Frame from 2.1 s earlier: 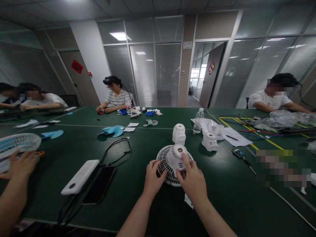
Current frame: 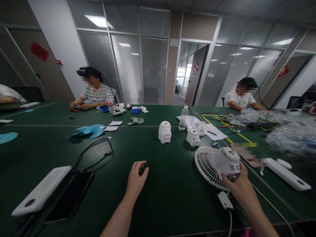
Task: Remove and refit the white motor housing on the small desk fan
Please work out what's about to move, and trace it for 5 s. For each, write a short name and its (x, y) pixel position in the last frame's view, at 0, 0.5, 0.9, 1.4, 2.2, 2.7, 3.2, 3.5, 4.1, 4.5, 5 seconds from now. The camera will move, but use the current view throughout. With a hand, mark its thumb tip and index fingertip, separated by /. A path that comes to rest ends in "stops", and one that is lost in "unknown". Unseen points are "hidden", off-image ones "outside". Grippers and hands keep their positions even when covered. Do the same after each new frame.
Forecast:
small white desk fan with cord: hidden (217, 169) (217, 169) (217, 169) (171, 167) (161, 166) (159, 165) (159, 166) (161, 176) (163, 181) (156, 177)
white motor housing: hidden (229, 152) (198, 127) (195, 134) stops
white motor housing: (165, 130) (165, 130) (165, 130) (165, 130) (165, 130) (164, 128) (166, 125) (174, 134) (164, 163) (166, 168) (162, 162)
left hand: (147, 167)/(146, 161) (147, 167)/(147, 161) (146, 167)/(146, 161) (147, 167)/(146, 162) (149, 169)/(149, 161) (148, 167)/(147, 159) (147, 167)/(146, 158) (147, 167)/(146, 159) (147, 169)/(146, 162) (141, 151)/(140, 148) (143, 152)/(144, 150)

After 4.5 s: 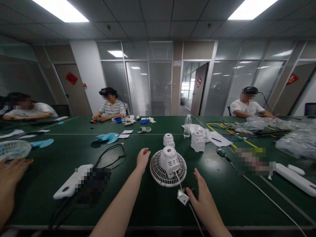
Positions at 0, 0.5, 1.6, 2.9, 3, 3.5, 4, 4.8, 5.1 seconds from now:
small white desk fan with cord: (168, 170) (162, 168) (210, 168) (202, 167) (192, 167) (165, 166) (165, 165) (167, 168) (168, 168)
white motor housing: (170, 161) (167, 157) (221, 160) (197, 133) stops
white motor housing: (169, 140) (169, 140) (169, 140) (169, 140) (169, 140) (169, 140) (172, 136) (170, 155) (170, 156)
left hand: (150, 151)/(149, 149) (152, 153)/(152, 152) (154, 154)/(154, 153) (154, 154)/(155, 154) (154, 155)/(155, 154) (154, 152)/(155, 151) (154, 151)/(155, 150) (157, 151)/(158, 148) (164, 157)/(163, 148)
right hand: (189, 186)/(195, 168) (167, 171)/(176, 152) (218, 165)/(231, 157) (206, 170)/(212, 162) (194, 170)/(201, 161) (173, 142)/(174, 140) (174, 137)/(177, 136) (174, 160)/(175, 149) (175, 160)/(178, 146)

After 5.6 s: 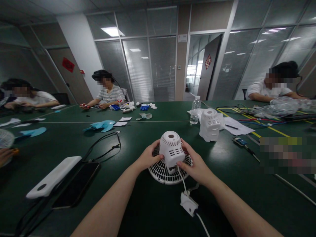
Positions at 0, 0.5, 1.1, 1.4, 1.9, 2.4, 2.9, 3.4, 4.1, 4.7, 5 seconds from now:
left hand: (165, 156)/(164, 139) (164, 157)/(163, 140) (164, 160)/(163, 139) (164, 159)/(163, 139) (164, 155)/(164, 140) (165, 159)/(164, 140) (164, 157)/(164, 140) (165, 159)/(164, 140) (165, 159)/(165, 141) (166, 160)/(165, 140) (167, 162)/(166, 140)

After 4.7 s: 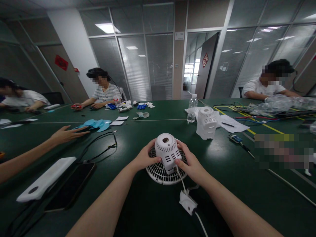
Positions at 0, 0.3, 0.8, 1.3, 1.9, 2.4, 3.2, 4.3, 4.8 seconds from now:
small white desk fan with cord: (167, 169) (167, 169) (168, 169) (168, 169) (168, 168) (166, 168) (187, 164) (227, 163) (227, 163)
white motor housing: (168, 151) (168, 151) (169, 151) (169, 152) (169, 152) (168, 150) (198, 156) (211, 109) (211, 109)
left hand: (162, 159)/(161, 139) (163, 160)/(162, 139) (165, 162)/(164, 140) (164, 161)/(164, 140) (165, 161)/(165, 141) (164, 162)/(163, 142) (147, 148)/(149, 142) (148, 151)/(153, 148) (149, 151)/(153, 148)
right hand: (174, 159)/(175, 140) (175, 158)/(176, 139) (176, 157)/(176, 139) (177, 157)/(176, 139) (177, 156)/(177, 138) (167, 165)/(177, 139) (198, 169)/(211, 143) (205, 116)/(220, 108) (250, 140)/(244, 134)

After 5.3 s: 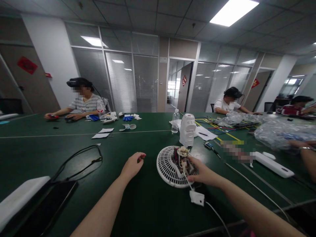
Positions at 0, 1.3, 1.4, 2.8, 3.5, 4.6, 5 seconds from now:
small white desk fan with cord: (177, 166) (153, 172) (153, 172) (153, 172) (154, 172) (150, 178) (151, 179)
white motor housing: (187, 136) (159, 136) (155, 135) (151, 137) stops
white motor housing: (188, 129) (157, 129) (153, 129) (151, 128) stops
white motor housing: (189, 122) (156, 122) (150, 122) (148, 122) (155, 138) (154, 159) (154, 161)
white motor housing: (186, 143) (159, 142) (157, 142) (150, 144) stops
left hand: (143, 159)/(146, 155) (142, 159)/(148, 152) (142, 159)/(148, 152) (142, 158)/(147, 152) (143, 158)/(147, 152) (146, 161)/(150, 152) (147, 170)/(151, 155)
right hand: (184, 179)/(182, 155) (160, 141)/(162, 138) (158, 140)/(160, 137) (147, 128)/(155, 120) (158, 145)/(163, 137) (154, 176)/(163, 151) (154, 178)/(161, 153)

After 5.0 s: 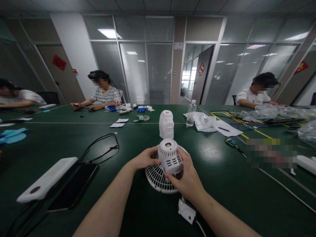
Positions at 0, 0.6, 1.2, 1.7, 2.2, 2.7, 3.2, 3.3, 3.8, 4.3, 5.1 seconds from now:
small white desk fan with cord: (165, 173) (165, 173) (165, 168) (187, 167) (238, 171) (236, 170) (236, 170) (236, 170) (224, 168) (166, 156) (164, 155)
white motor housing: (170, 156) (170, 157) (173, 153) (197, 154) (254, 160) (211, 126) (206, 133) stops
left hand: (162, 164)/(166, 148) (161, 165)/(166, 148) (154, 144)/(156, 144) (151, 147)/(153, 145) (152, 149)/(154, 147) (152, 150)/(154, 147) (152, 149)/(155, 147) (152, 149)/(155, 147) (156, 151)/(157, 147) (160, 153)/(162, 143) (159, 151)/(161, 143)
right hand: (169, 174)/(178, 148) (168, 178)/(179, 146) (171, 171)/(184, 146) (200, 168)/(207, 149) (253, 171)/(269, 157) (213, 134)/(224, 126) (205, 134)/(211, 131) (219, 139)/(221, 132) (236, 170)/(235, 159) (178, 153)/(173, 143) (166, 120)/(174, 114)

